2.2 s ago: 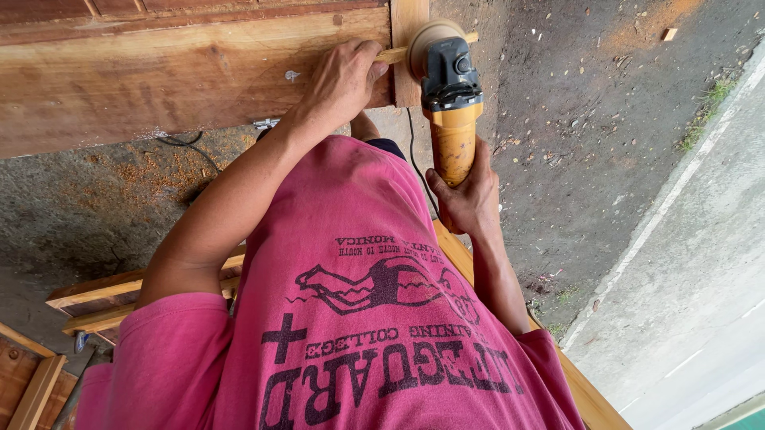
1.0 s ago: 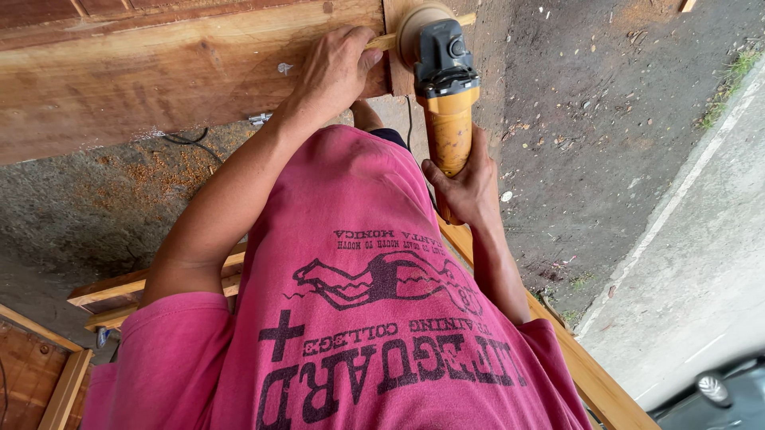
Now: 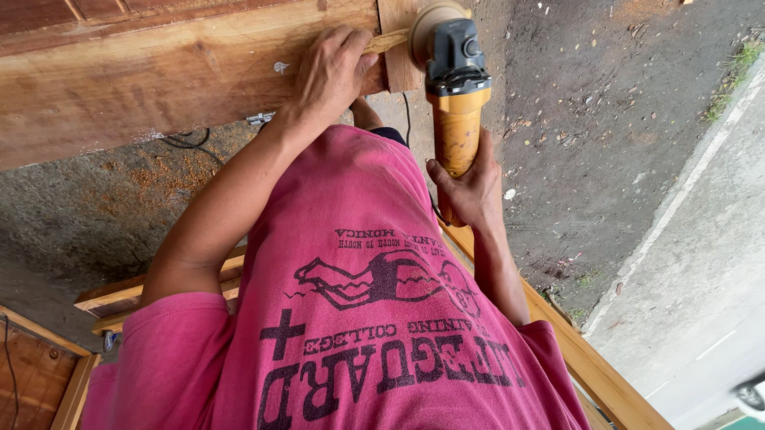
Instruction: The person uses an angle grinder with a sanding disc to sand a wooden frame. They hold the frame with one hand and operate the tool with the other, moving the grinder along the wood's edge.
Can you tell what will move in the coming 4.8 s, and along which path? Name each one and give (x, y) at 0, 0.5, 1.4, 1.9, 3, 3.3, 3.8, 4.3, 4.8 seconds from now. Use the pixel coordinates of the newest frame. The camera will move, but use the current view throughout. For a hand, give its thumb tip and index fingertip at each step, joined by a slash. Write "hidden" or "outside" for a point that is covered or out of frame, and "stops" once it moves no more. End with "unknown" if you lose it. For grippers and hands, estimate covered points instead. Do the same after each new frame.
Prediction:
yellow and black angle grinder: (458, 105) (460, 101) (449, 104) (461, 100) (453, 104) (488, 104) (463, 111) (451, 110) (455, 112)
right hand: (432, 164)/(468, 126) (433, 158)/(471, 123) (427, 160)/(464, 121) (435, 158)/(471, 122) (430, 159)/(467, 121) (452, 159)/(491, 128) (435, 165)/(472, 131) stops

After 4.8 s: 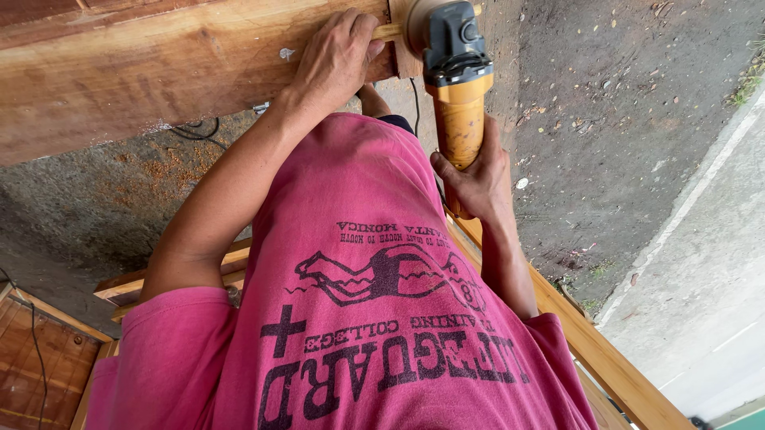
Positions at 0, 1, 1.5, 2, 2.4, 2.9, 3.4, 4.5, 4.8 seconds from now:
yellow and black angle grinder: (459, 96) (471, 93) (477, 92) (476, 89) (456, 98) (495, 99) (463, 100) (461, 104) (485, 102)
left hand: (387, 32)/(379, 21) (384, 33)/(373, 24) (388, 35)/(377, 32) (387, 38)/(385, 26) (390, 42)/(389, 25) (389, 42)/(384, 17) (387, 41)/(380, 30) (391, 47)/(383, 36) (390, 49)/(380, 42)
right hand: (435, 157)/(471, 116) (441, 152)/(479, 113) (448, 151)/(488, 114) (444, 152)/(481, 117) (434, 159)/(470, 116) (459, 159)/(497, 127) (437, 160)/(475, 119) (438, 161)/(475, 120) (452, 160)/(491, 125)

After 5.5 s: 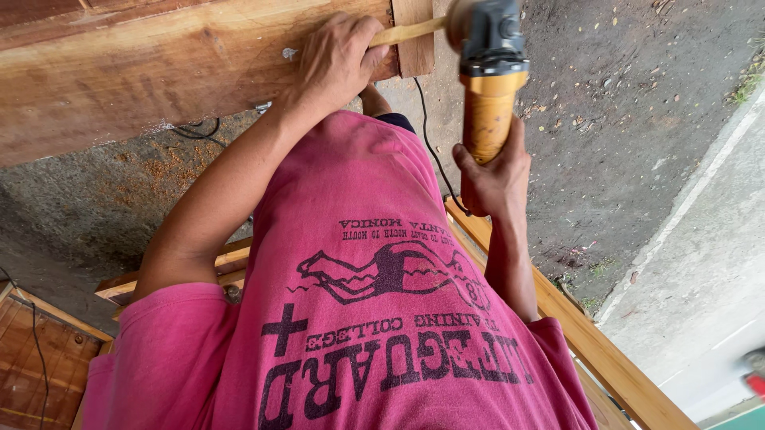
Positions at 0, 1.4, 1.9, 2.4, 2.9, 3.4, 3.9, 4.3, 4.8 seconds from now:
yellow and black angle grinder: (491, 90) (485, 101) (499, 105) (509, 107) (495, 110) (462, 112) (459, 112) (466, 113) (467, 114)
thin wooden stick: (408, 32) (399, 29) (394, 31) (393, 33) (397, 32) (390, 43) (390, 46) (394, 48) (396, 50)
left hand: (387, 47)/(377, 36) (367, 43)/(375, 24) (364, 42)/(354, 30) (360, 46)/(348, 40) (362, 50)/(350, 42) (369, 56)/(363, 45) (371, 57)/(365, 45) (372, 59)/(367, 48) (351, 61)/(372, 48)
right hand: (458, 148)/(497, 118) (452, 159)/(484, 131) (460, 163)/(491, 139) (465, 161)/(497, 130) (456, 164)/(487, 136) (437, 167)/(467, 138) (436, 170)/(469, 137) (440, 173)/(471, 141) (442, 176)/(473, 144)

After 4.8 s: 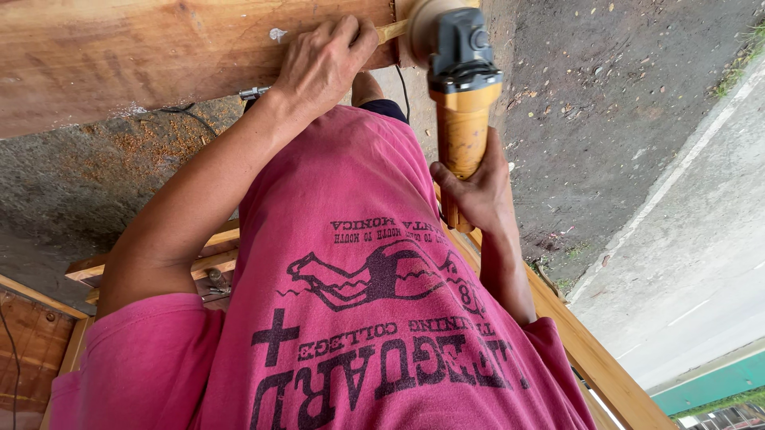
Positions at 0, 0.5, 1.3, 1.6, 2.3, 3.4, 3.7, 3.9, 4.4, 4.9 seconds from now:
yellow and black angle grinder: (464, 103) (487, 97) (459, 102) (495, 106) (476, 112) (467, 106) (462, 102) (489, 102) (450, 99) (463, 106)
thin wooden stick: (392, 30) (393, 18) (388, 27) (398, 30) (395, 28) (384, 23) (381, 24) (384, 26) (376, 23) (386, 32)
left hand: (343, 39)/(366, 26) (368, 30)/(357, 26) (365, 42)/(355, 33) (358, 39)/(365, 20) (345, 44)/(368, 17) (359, 39)/(343, 29) (361, 39)/(345, 31) (363, 37)/(346, 32) (368, 35)/(352, 28) (366, 45)/(357, 29)
right hand: (436, 167)/(468, 134) (449, 158)/(481, 129) (429, 165)/(464, 131) (455, 164)/(488, 137) (442, 170)/(476, 142) (436, 166)/(469, 133) (437, 164)/(466, 134) (449, 163)/(481, 133) (424, 161)/(457, 129) (432, 170)/(463, 138)

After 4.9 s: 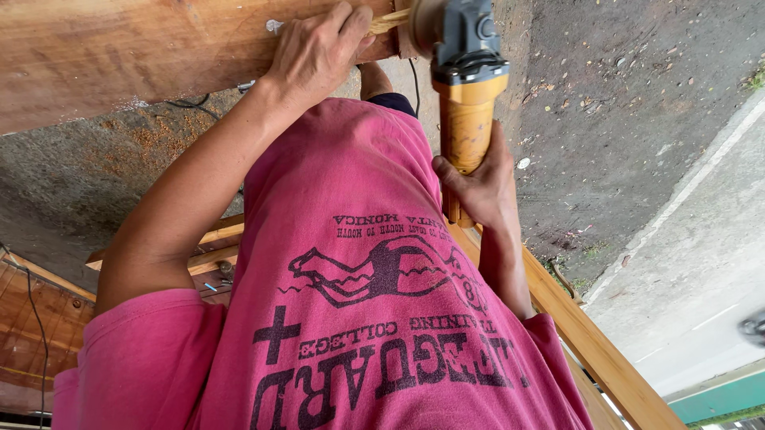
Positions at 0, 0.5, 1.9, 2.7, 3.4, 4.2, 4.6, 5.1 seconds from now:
yellow and black angle grinder: (469, 94) (484, 95) (521, 107) (492, 101) (492, 99) (472, 103) (485, 94) (490, 99)
thin wooden stick: (390, 20) (393, 22) (381, 27) (383, 31) (377, 31) (374, 33) (385, 27) (375, 31)
left hand: (370, 34)/(361, 17) (369, 35)/(368, 13) (350, 50)/(341, 36) (341, 56)/(337, 37) (342, 57)/(333, 44) (347, 53)/(332, 50) (355, 48)/(337, 50) (349, 47)/(331, 47)
right hand: (436, 160)/(468, 128) (446, 161)/(478, 128) (476, 159)/(511, 133) (456, 161)/(491, 132) (456, 163)/(489, 131) (441, 167)/(478, 127) (456, 158)/(489, 124) (455, 164)/(486, 133)

